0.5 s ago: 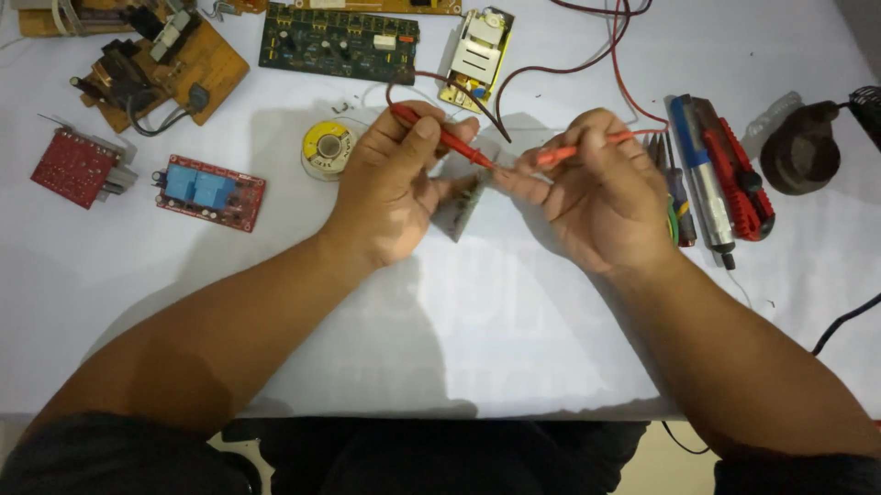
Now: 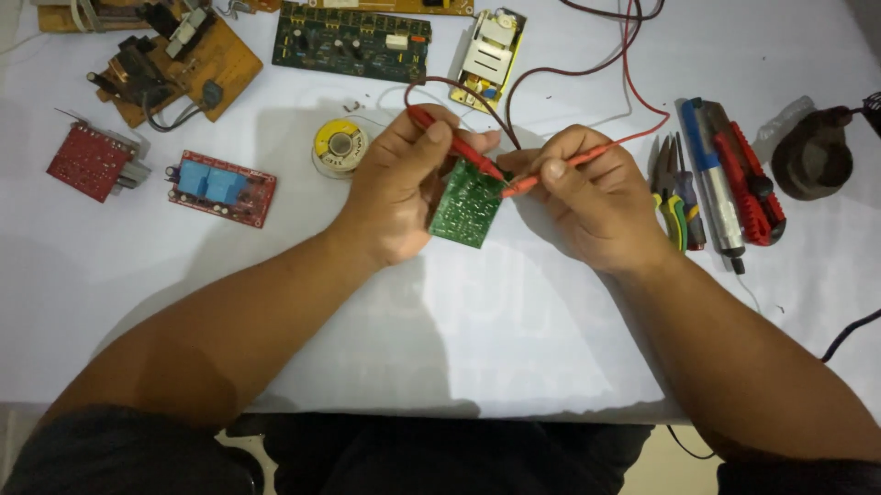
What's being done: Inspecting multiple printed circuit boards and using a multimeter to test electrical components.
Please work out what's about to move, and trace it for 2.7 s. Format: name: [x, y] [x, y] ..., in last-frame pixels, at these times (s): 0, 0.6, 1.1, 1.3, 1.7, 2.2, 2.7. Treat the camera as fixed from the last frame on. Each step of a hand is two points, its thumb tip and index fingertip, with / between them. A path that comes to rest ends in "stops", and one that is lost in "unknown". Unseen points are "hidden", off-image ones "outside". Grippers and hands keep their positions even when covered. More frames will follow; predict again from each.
small green circuit board: [468, 205] [498, 192] [499, 177] [499, 178] [498, 191] stops
thick red multimeter probe: [461, 146] [422, 142] [432, 152] [437, 154] [444, 161] stops
thin orange-red multimeter probe: [553, 170] [582, 154] [579, 165] [585, 153] [581, 161] stops
left hand: [443, 130]/[449, 131] [412, 132]/[415, 123] [428, 147]/[431, 144] [435, 148]/[436, 148] [443, 153]/[443, 152] stops
right hand: [546, 168]/[540, 176] [563, 146]/[562, 159] [557, 159]/[559, 179] [568, 145]/[572, 154] [564, 151]/[562, 167] stops

